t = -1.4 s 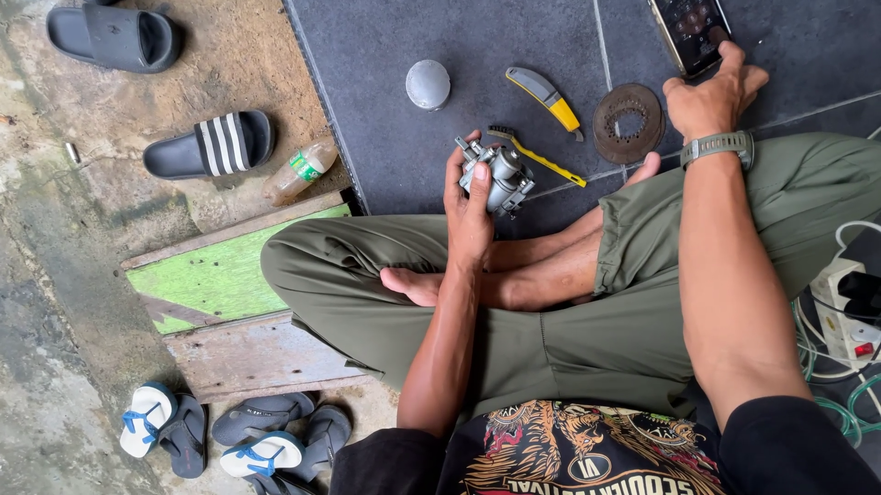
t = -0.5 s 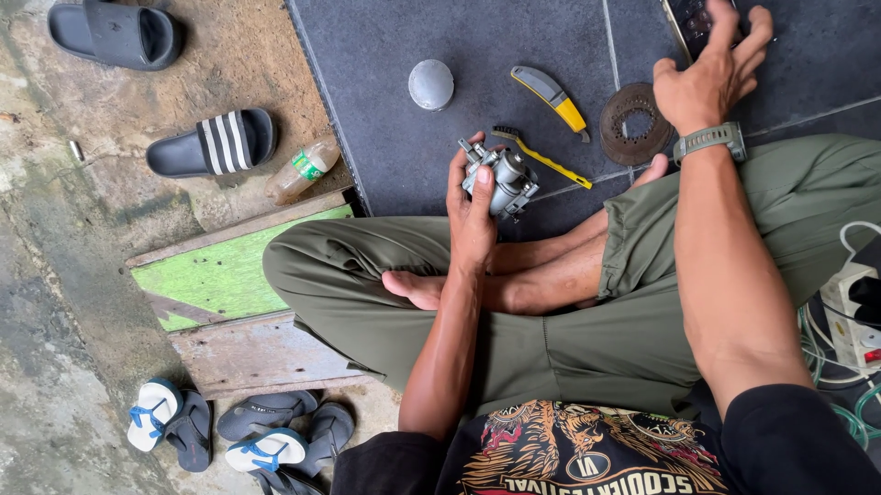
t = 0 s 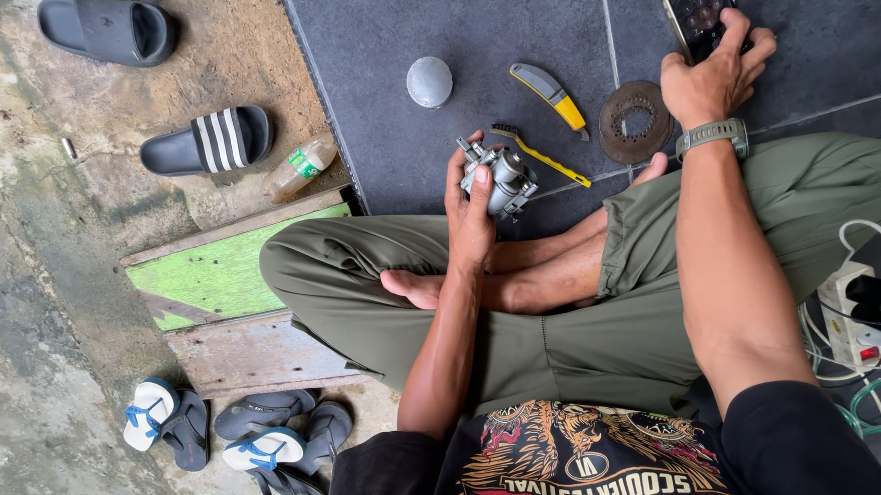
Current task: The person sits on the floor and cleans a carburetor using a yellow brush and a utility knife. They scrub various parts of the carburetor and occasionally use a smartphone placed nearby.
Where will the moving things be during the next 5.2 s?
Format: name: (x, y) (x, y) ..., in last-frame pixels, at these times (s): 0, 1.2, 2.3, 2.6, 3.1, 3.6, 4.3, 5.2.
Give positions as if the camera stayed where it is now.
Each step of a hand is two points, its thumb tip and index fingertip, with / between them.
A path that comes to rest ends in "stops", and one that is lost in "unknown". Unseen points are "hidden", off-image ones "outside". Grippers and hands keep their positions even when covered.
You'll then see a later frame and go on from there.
yellow wire brush: (544, 158) (532, 152) (703, 40) (668, 48) (564, 144) (649, 45) (545, 159) (585, 63)
left hand: (484, 169)/(479, 134) (471, 162)/(473, 133) (460, 157)/(469, 137) (458, 160)/(468, 140) (463, 154)/(470, 135) (468, 156)/(475, 138) (460, 154)/(470, 134) (454, 153)/(466, 137)
right hand: (678, 60)/(720, 22) (541, 176)/(533, 144) (696, 59)/(705, 59) (662, 58)/(677, 43) (554, 153)/(567, 147) (631, 63)/(665, 53) (548, 168)/(559, 163) (587, 76)/(598, 80)

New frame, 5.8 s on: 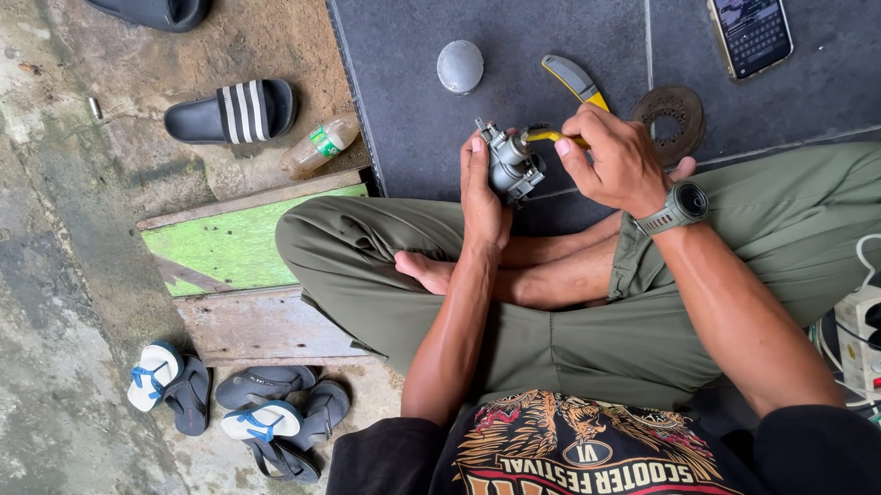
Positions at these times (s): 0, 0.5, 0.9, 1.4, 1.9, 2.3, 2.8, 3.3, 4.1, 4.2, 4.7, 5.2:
yellow wire brush: (556, 136) (556, 141) (557, 141) (558, 139) (559, 140) (565, 133) (555, 156) (602, 91) (548, 142) (551, 133) (550, 135) (547, 127)
left hand: (473, 143)/(487, 128) (474, 143)/(487, 129) (475, 142)/(488, 128) (475, 142)/(488, 130) (476, 142)/(494, 137) (470, 143)/(491, 130) (466, 141)/(494, 123) (459, 141)/(494, 124) (456, 142)/(494, 126) stops
right hand: (563, 142)/(565, 137) (564, 146)/(563, 142) (565, 147)/(563, 145) (566, 144)/(563, 142) (565, 142)/(554, 137) (571, 135)/(566, 130) (556, 161)/(551, 152) (607, 93)/(612, 100) (560, 143)/(549, 137) (562, 137)/(556, 126) (553, 141)/(556, 136) (554, 137)/(556, 132)

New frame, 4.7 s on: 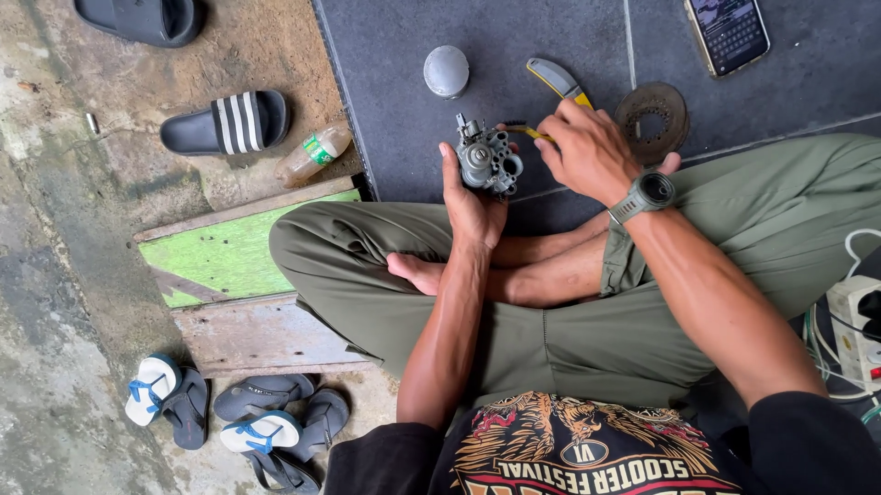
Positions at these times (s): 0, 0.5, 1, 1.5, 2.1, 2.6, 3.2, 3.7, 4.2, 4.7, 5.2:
yellow wire brush: (537, 135) (534, 127) (539, 127) (554, 145) stops
right hand: (541, 141)/(544, 136) (541, 137)/(544, 133) (544, 139)/(547, 130) (590, 99)/(595, 95) (708, 71)/(747, 12) (731, 66)/(755, 10) (727, 73)/(745, 21) (728, 80)/(754, 25) (735, 78)/(757, 20) (732, 89)/(771, 35) (724, 96)/(764, 49)

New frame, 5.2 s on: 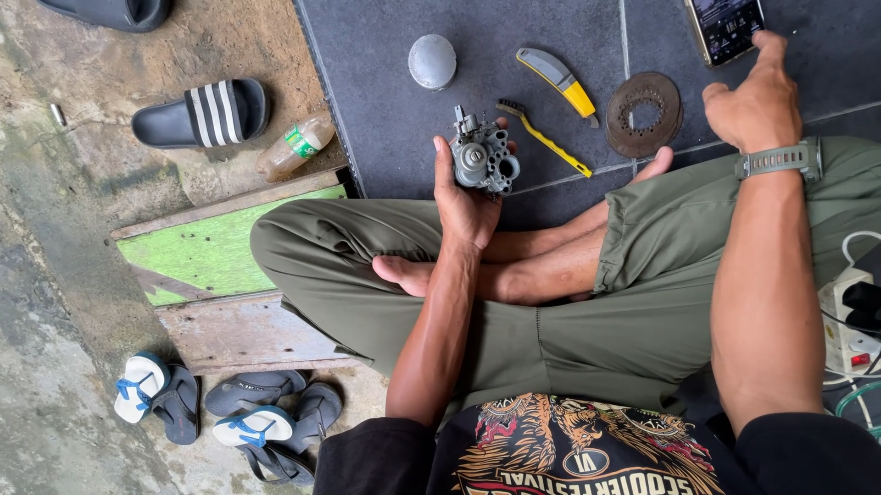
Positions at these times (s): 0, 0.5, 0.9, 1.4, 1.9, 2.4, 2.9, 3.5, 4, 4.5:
left hand: (437, 138)/(480, 122) (437, 139)/(482, 122) (455, 135)/(494, 124) (447, 136)/(487, 123) stops
right hand: (719, 87)/(761, 37) (682, 108)/(690, 51) (580, 120)/(588, 100) (619, 116)/(636, 105) (640, 98)/(691, 35) (646, 95)/(692, 43) (711, 78)/(743, 33) (689, 87)/(724, 36) (715, 61)/(773, 29) (695, 76)/(742, 17)

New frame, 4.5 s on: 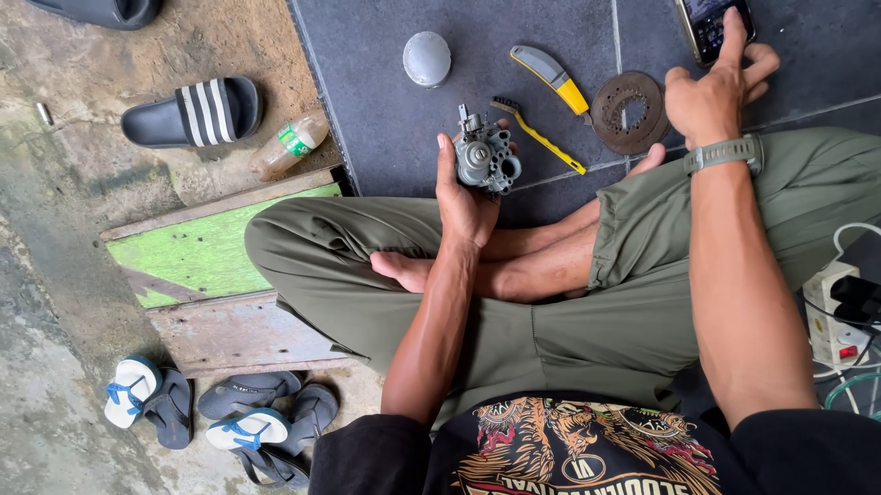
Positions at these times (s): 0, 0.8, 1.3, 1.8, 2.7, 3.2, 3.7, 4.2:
silver metal carburetor: (485, 154) (472, 155) (475, 163) (477, 163) (483, 165) (488, 176) stops
yellow wire brush: (540, 138) (533, 116) (546, 129) (511, 176) (528, 166) (554, 126) (546, 157) (589, 101)
left hand: (441, 136)/(484, 121) (425, 139)/(463, 125) (428, 141)/(474, 126) (436, 140)/(488, 131) (441, 138)/(497, 133) (453, 140)/(506, 134) (458, 143)/(512, 141) (447, 147)/(497, 132)
right hand: (686, 74)/(732, 16) (544, 130)/(538, 115) (548, 136)/(536, 118) (520, 169)/(518, 169) (532, 157)/(535, 165) (562, 112)/(563, 121) (549, 151)/(564, 147) (571, 100)/(583, 96)

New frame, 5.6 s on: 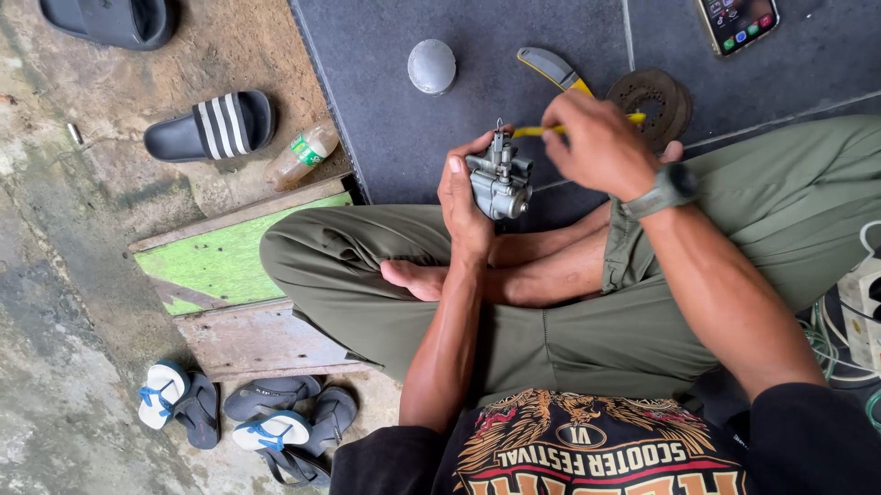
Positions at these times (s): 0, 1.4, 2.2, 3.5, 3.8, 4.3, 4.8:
yellow wire brush: (553, 129) (529, 115) stops
yellow and gray utility knife: (560, 74) (572, 61) (588, 104) (565, 149) (562, 159) (549, 165) (554, 171)
right hand: (550, 133)/(548, 123) (576, 79)/(586, 53) (558, 127)/(583, 101) (533, 171)/(548, 144) (524, 174)/(536, 148) (516, 172)/(522, 153) (515, 170)/(520, 150)

